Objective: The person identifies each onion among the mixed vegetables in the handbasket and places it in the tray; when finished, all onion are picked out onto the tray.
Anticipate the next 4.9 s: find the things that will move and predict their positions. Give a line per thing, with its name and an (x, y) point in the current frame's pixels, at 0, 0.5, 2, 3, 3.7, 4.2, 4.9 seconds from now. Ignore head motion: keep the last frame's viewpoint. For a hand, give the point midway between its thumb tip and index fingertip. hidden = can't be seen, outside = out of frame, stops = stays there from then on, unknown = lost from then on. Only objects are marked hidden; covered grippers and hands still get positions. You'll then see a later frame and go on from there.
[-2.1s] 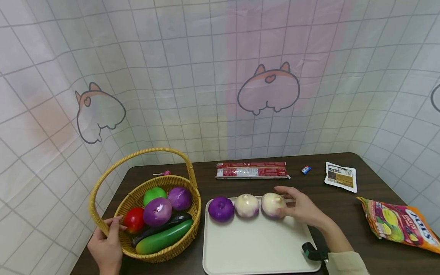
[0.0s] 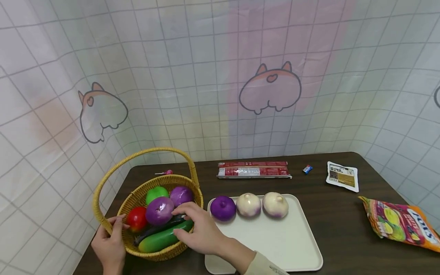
white onion with purple base: (160, 211) (160, 211) (150, 220) (158, 214) (176, 218) (196, 219) (215, 218)
right hand: (174, 219) (162, 212) (152, 213) (158, 210) (173, 213) (189, 216) (207, 216)

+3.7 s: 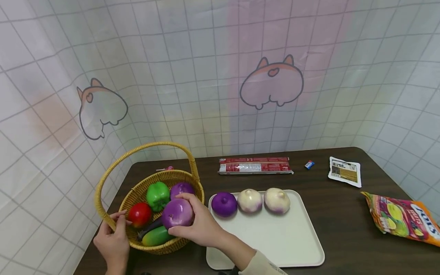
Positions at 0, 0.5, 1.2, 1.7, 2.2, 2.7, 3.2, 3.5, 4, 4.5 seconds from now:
white onion with purple base: (177, 215) (197, 216) (217, 214) (224, 216) (230, 228) (230, 234) (228, 235) (227, 236) stops
right hand: (174, 210) (190, 212) (208, 213) (219, 205) (225, 220) (227, 227) stops

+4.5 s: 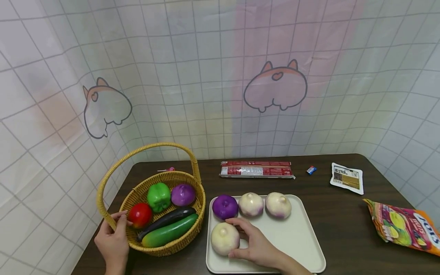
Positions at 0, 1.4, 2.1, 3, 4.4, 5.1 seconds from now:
purple onion: (183, 196) (183, 196) (183, 196) (178, 200) (172, 198) (168, 201)
right hand: (227, 233) (231, 223) (208, 218) (176, 195) (174, 194) (167, 198)

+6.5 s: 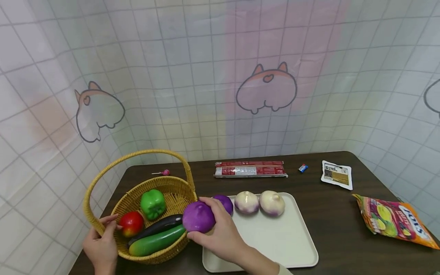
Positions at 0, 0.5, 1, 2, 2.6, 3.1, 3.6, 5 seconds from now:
purple onion: (199, 218) (221, 214) (235, 217) (244, 226) (246, 229) (249, 233) stops
right hand: (193, 212) (215, 210) (229, 212) (240, 220) (242, 223) (246, 230) (243, 229) (253, 218)

